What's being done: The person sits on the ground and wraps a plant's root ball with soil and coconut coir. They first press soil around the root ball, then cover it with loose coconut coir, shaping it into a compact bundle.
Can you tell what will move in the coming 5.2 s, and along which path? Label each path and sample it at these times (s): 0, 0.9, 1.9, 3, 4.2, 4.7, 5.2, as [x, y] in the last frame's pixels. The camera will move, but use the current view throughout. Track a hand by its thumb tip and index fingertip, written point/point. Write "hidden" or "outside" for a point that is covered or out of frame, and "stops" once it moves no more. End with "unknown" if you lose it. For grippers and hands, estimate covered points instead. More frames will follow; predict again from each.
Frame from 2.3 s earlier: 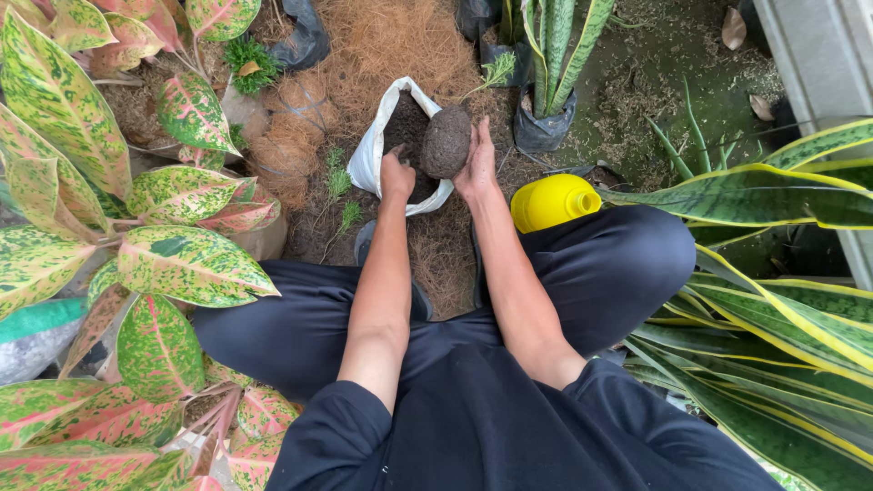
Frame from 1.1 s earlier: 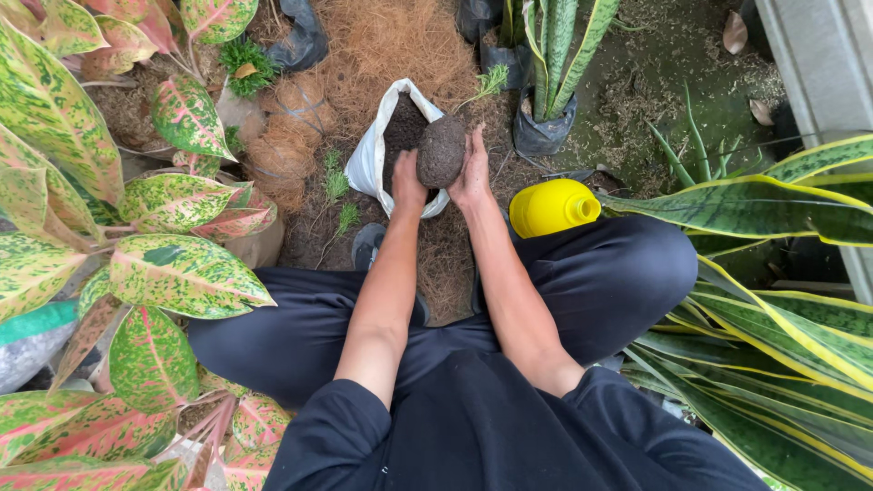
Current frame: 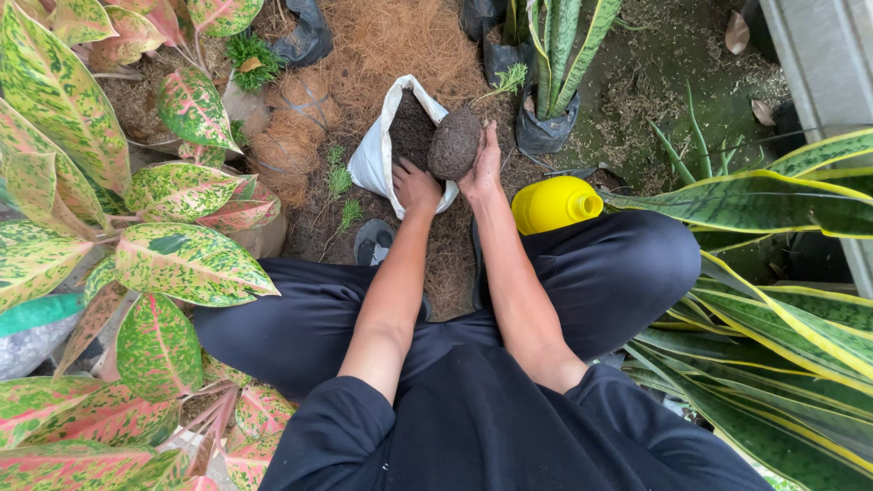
left hand: [426, 172]/[394, 152] [425, 171]/[401, 162] [427, 121]/[426, 121] [432, 149]/[416, 128] [402, 142]/[407, 148] [427, 163]/[426, 125] [410, 134]/[426, 145]

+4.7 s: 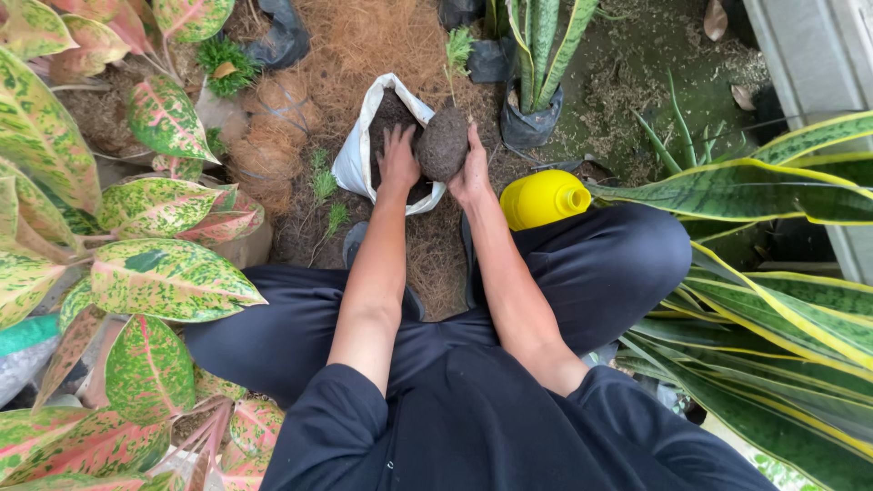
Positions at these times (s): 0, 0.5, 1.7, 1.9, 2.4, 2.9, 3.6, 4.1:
soil root ball with green seedling: [443, 143] [443, 142] [423, 143] [430, 142] [434, 138] [425, 146] [426, 157] [432, 158]
left hand: [414, 162]/[412, 124] [396, 133]/[413, 145] [376, 120]/[397, 110] [379, 120]/[397, 109] [414, 123]/[414, 110] [387, 110]/[384, 89] [387, 108]/[395, 106] [392, 108]/[404, 108]
right hand: [476, 124]/[446, 122] [475, 122]/[442, 120] [459, 122]/[439, 123] [459, 119]/[433, 116] [456, 119]/[428, 120] [450, 120]/[417, 119] [449, 131]/[419, 128] [453, 135]/[422, 133]

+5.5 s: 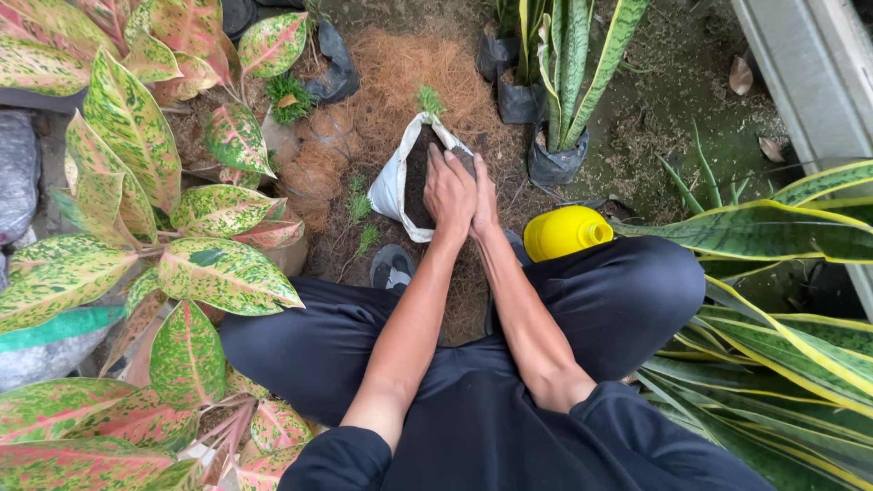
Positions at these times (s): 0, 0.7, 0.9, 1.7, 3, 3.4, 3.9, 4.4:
left hand: [450, 153]/[430, 143] [439, 148]/[437, 133] [453, 147]/[455, 127] [433, 138]/[433, 130] [396, 129]/[395, 130] [403, 130]/[405, 133] [414, 136]/[404, 138] [393, 137]/[398, 132]
right hand: [481, 159]/[455, 155] [477, 145]/[458, 144] [480, 145]/[458, 132] [480, 147]/[460, 136] [470, 152]/[452, 142] stops

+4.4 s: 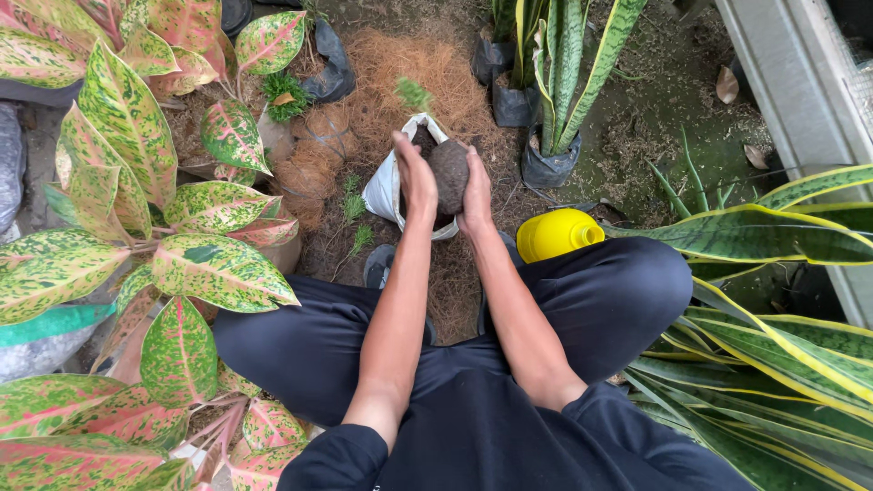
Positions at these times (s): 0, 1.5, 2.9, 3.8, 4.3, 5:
left hand: [392, 134]/[397, 130] [428, 139]/[443, 156] [433, 139]/[440, 140] [387, 140]/[430, 141] [390, 131]/[417, 130] [407, 145]/[435, 143]
right hand: [474, 152]/[455, 142] [479, 146]/[451, 157] [482, 151]/[449, 148] [494, 138]/[457, 140] [485, 152]/[450, 152] [484, 141]/[456, 133]

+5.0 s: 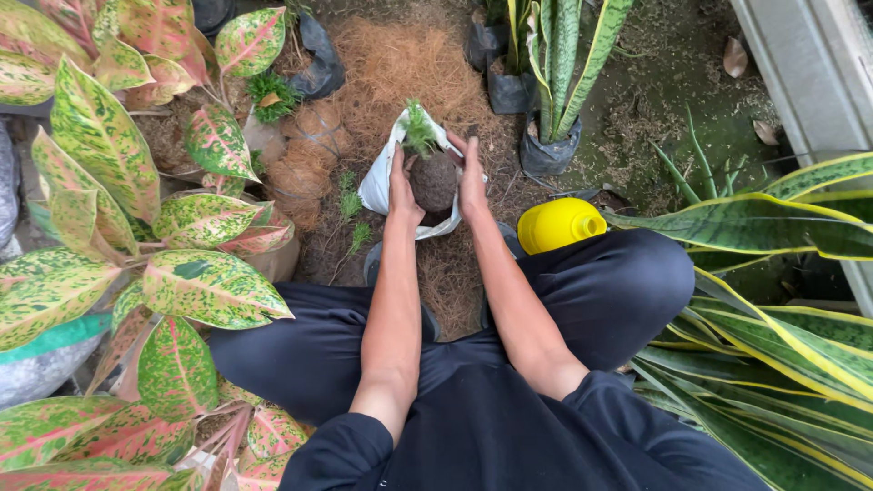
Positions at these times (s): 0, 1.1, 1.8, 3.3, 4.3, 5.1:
soil root ball with green seedling: [434, 179] [451, 173] [464, 176] [437, 187] stops
left hand: [397, 149]/[425, 145] [443, 188]/[439, 178] [414, 163]/[424, 164] [384, 134]/[401, 130] [371, 137]/[396, 129] [380, 135]/[401, 140]
right hand: [474, 142]/[446, 135] [483, 155]/[455, 151] [496, 162]/[469, 153] [460, 164]/[433, 163] [460, 160]/[431, 160] [452, 161]/[424, 161]

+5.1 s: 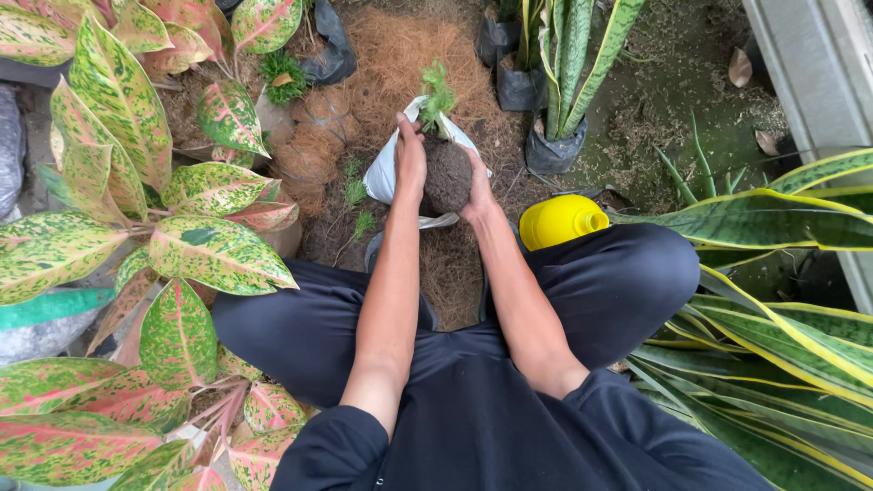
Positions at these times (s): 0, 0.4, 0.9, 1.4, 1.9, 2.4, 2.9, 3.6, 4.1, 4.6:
left hand: [393, 115]/[412, 123] [382, 115]/[403, 119] [406, 117]/[407, 115] [409, 118]/[408, 119] [395, 118]/[395, 115] [394, 111]/[388, 110] [440, 111]/[417, 114] [408, 109]/[420, 103] [419, 114]/[445, 126] [412, 122]/[437, 126]

